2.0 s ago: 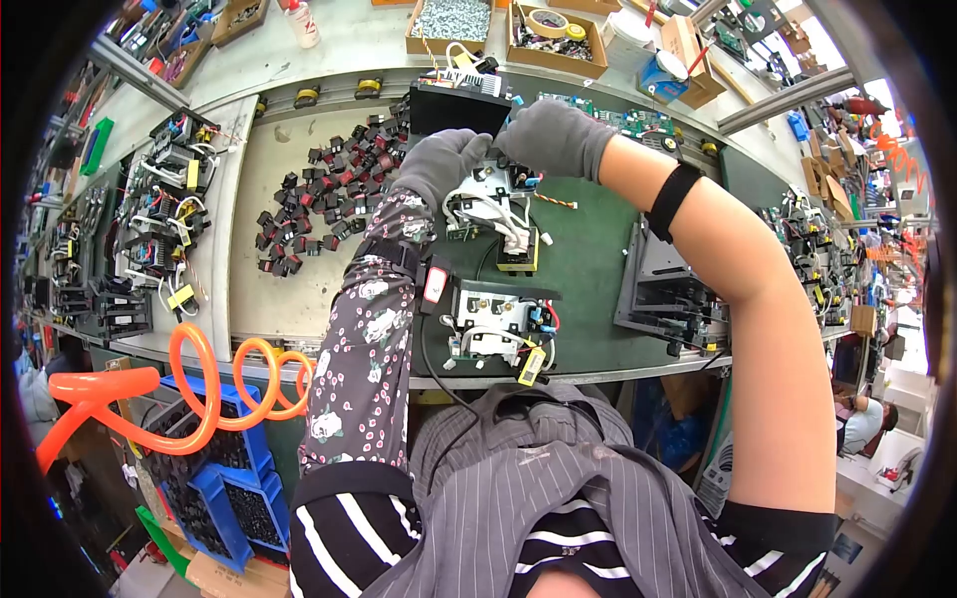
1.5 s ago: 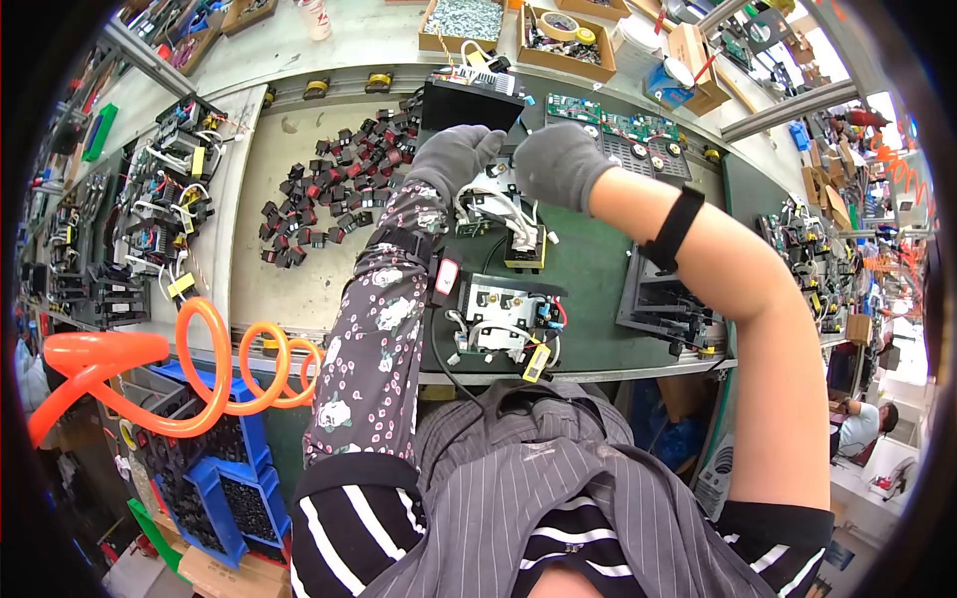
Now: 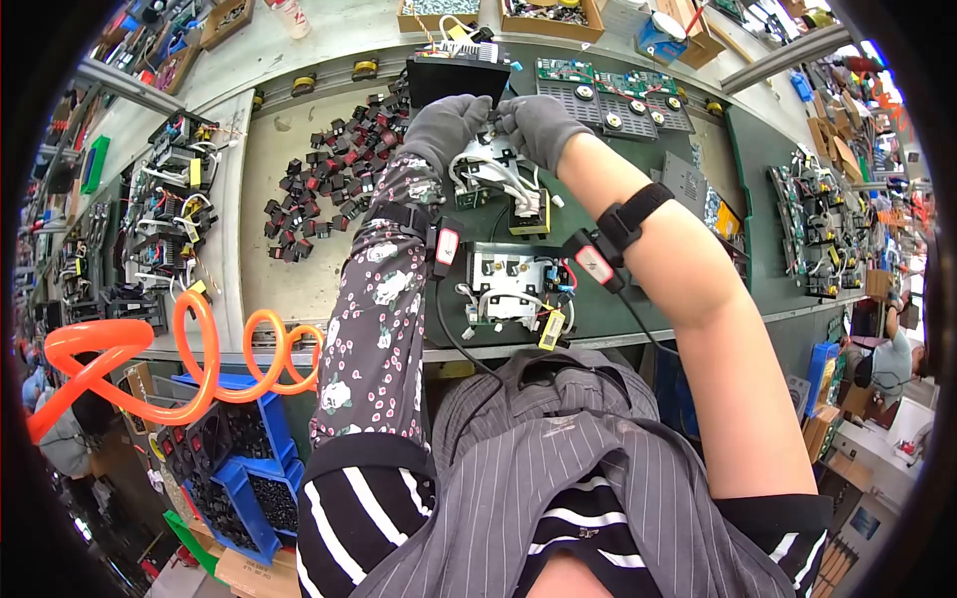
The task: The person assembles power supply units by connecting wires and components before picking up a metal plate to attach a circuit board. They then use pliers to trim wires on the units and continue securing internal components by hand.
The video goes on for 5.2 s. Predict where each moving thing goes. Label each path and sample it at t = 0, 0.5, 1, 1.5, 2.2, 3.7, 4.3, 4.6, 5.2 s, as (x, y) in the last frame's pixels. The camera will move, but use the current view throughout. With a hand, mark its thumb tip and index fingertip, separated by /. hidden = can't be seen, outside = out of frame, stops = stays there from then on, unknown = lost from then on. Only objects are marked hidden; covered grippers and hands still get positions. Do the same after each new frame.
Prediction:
right hand: (499, 102)/(491, 113) (510, 111)/(505, 102) (493, 118)/(494, 111) (508, 123)/(514, 118) (519, 116)/(533, 106) (518, 125)/(527, 120) (514, 124)/(526, 117) (530, 124)/(529, 127) (518, 128)/(543, 140)

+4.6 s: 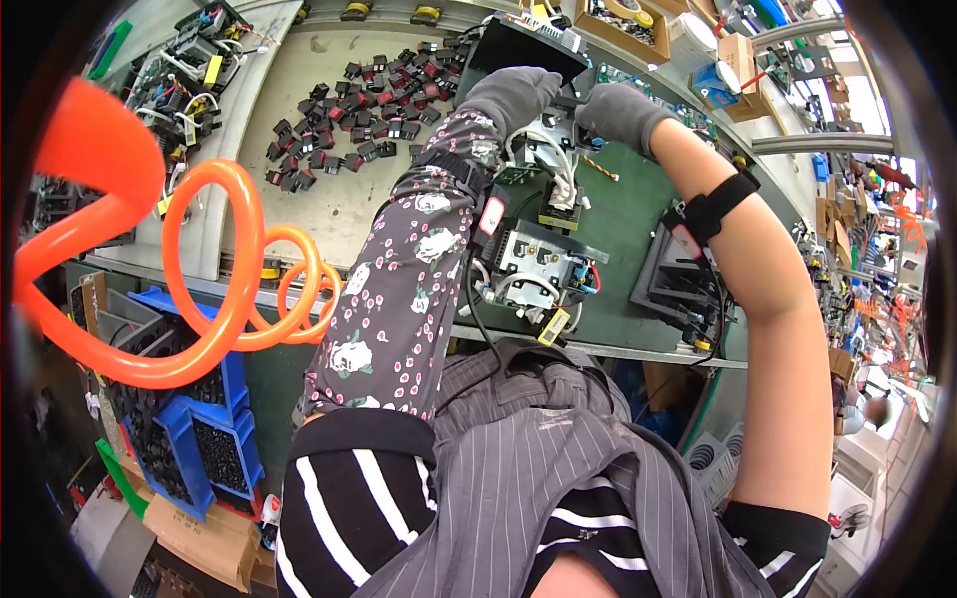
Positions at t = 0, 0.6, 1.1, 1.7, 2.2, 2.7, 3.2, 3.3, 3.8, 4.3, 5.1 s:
power supply unit with black panel and white wires: (544, 160) (544, 159) (547, 161) (545, 155) (546, 149) (553, 173) stops
power supply unit with black panel and white wires: (531, 42) (531, 42) (531, 42) (531, 42) (531, 42) (531, 42) (531, 42) (531, 42) (530, 53) (529, 70) (540, 68)
left hand: (559, 78)/(550, 91) (563, 79)/(551, 89) (562, 83)/(550, 93) (550, 78)/(532, 86) (543, 87)/(521, 106) (551, 110)/(540, 124) (505, 26)/(488, 24) (517, 7)/outside (517, 47)/(508, 49) (482, 40)/(480, 44) (465, 54)/(442, 49)
right hand: (597, 123)/(593, 125) (586, 123)/(606, 142) (599, 149)/(598, 147) (592, 143)/(587, 145) (596, 155)/(585, 104) (604, 178)/(596, 140) (610, 38)/(608, 78) (592, 39)/(578, 85) (565, 52)/(529, 94) (565, 62)/(543, 67) (537, 29)/(524, 20)

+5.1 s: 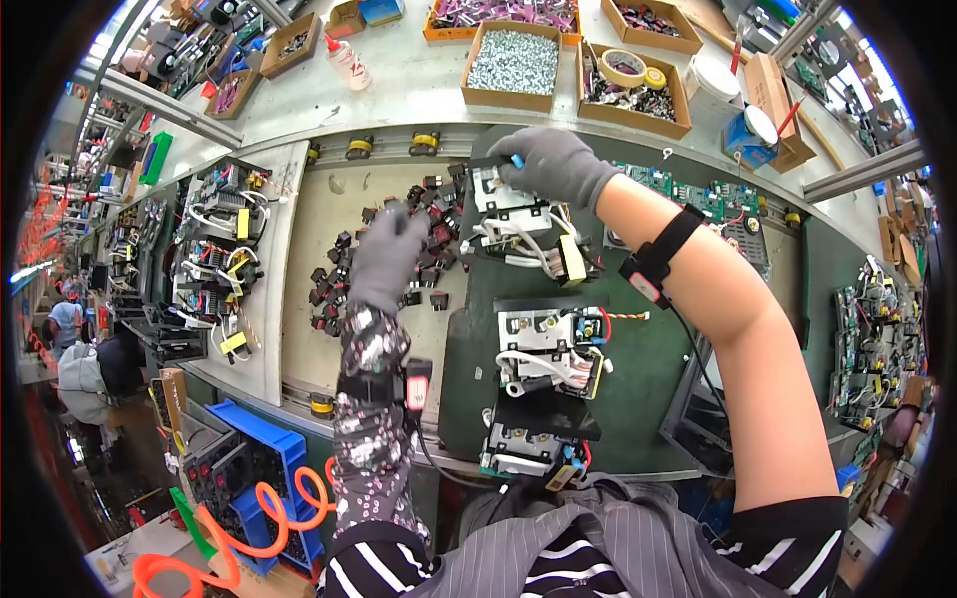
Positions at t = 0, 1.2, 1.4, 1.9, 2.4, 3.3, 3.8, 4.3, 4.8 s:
power supply unit with black panel and white wires: (523, 218) (531, 233) (530, 232) (530, 231) (534, 225) (533, 232) (526, 236) (532, 235) (536, 234)
left hand: (438, 224)/(422, 213) (511, 178)/(506, 163) (511, 178)/(502, 162) (512, 184)/(502, 159) (511, 177)/(492, 163) (511, 177)/(486, 165) (518, 175)/(489, 163) (518, 175)/(489, 164) (502, 168)/(486, 152)
right hand: (507, 173)/(495, 158) (541, 178)/(538, 163) (542, 177)/(537, 165) (534, 172)/(548, 164) (582, 151)/(576, 159) (573, 182)/(575, 178) (569, 196)/(578, 184) (577, 204)/(586, 196) (562, 197)/(561, 188)

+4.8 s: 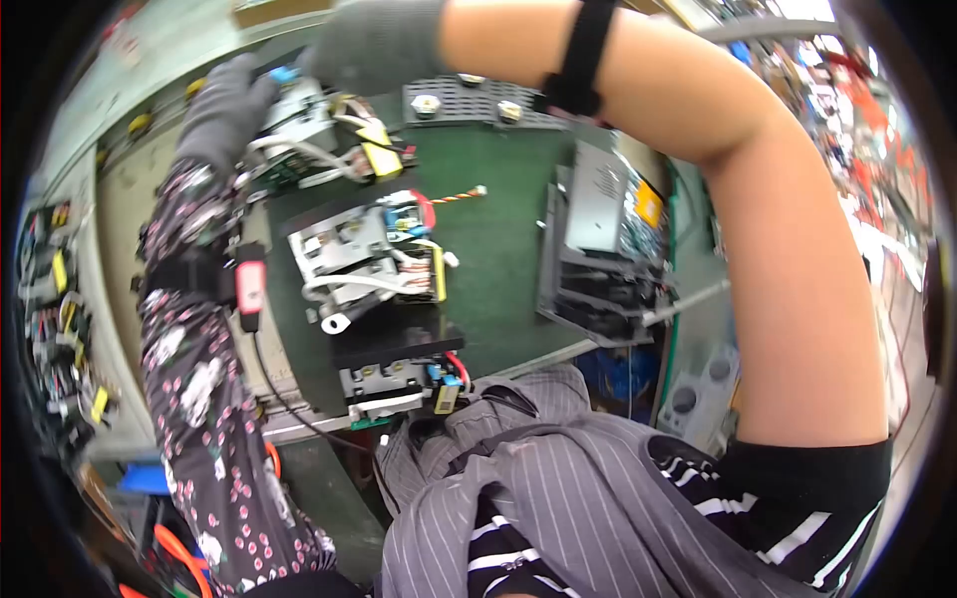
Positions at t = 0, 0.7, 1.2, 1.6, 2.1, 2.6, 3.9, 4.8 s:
power supply unit with black panel and white wires: (321, 135) (257, 145) (236, 139) (243, 141) (268, 134) (238, 132) (321, 143) (321, 143)
green-handled pliers: hidden hidden hidden hidden hidden (642, 249) hidden (509, 62)
left hand: (269, 75)/(253, 67) (237, 89)/(227, 86) (204, 102)/(201, 88) (214, 93)/(213, 69) (228, 93)/(226, 81) (209, 100)/(208, 74) (536, 284)/(537, 239) (259, 82)/(242, 64)
right hand: (339, 79)/(338, 71) (652, 250)/(652, 240) (617, 245)/(623, 234) (681, 224)/(681, 226) (648, 246)/(660, 235) (644, 263)/(645, 263) (677, 144)/(665, 92) outside

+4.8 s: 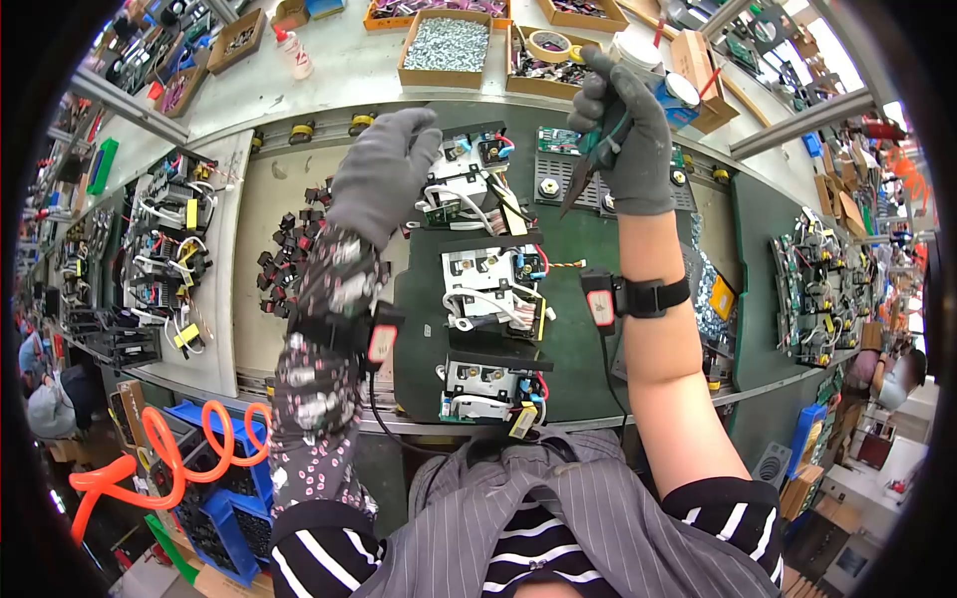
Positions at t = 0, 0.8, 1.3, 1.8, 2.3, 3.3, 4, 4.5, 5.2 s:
green-handled pliers: (595, 152) (529, 90) (514, 93) (517, 94) (495, 90) hidden (617, 401) (689, 221) (573, 348)
left hand: (444, 134)/(428, 117) (459, 125)/(445, 123) (460, 127)/(445, 125) (459, 127)/(445, 123) (457, 122)/(440, 127) (459, 125)/(440, 130) (464, 127)/(450, 120) (454, 125)/(442, 119) (451, 131)/(446, 120)
right hand: (629, 84)/(589, 64) (552, 41)/(537, 4) (522, 36)/(498, 10) (530, 33)/(511, 14) (469, 24)/(458, 18) (480, 92)/(483, 48) (613, 345)/(605, 333) (867, 162)/(844, 158) (568, 262)/(577, 230)

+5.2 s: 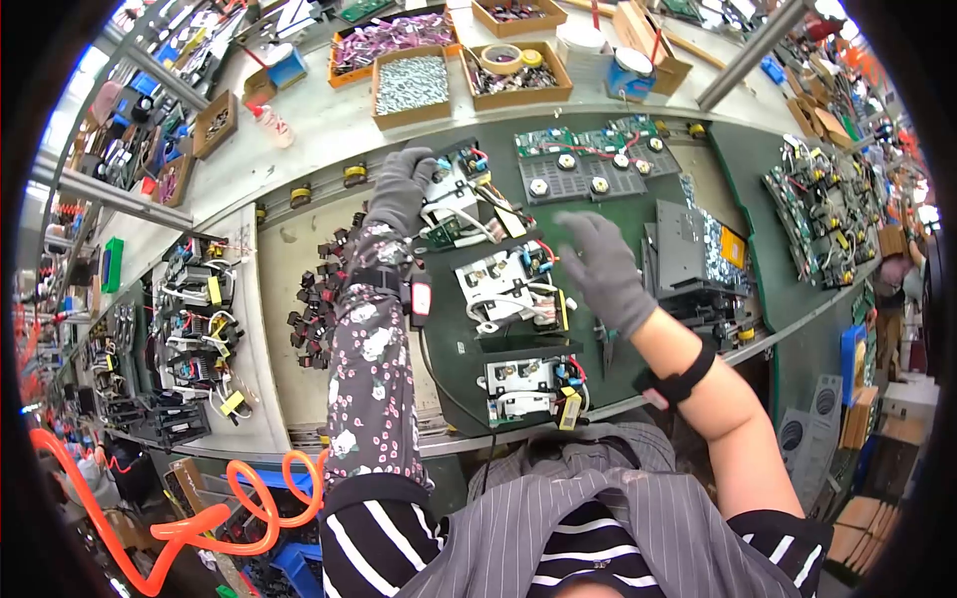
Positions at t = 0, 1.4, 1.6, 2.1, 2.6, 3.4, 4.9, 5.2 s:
right hand: (565, 249)/(566, 217) (450, 148)/(486, 143) (472, 153)/(480, 148) (440, 178)/(449, 167) (454, 144)/(468, 156) (450, 155)/(452, 153) (487, 151)/(488, 147) (475, 154)/(478, 148)

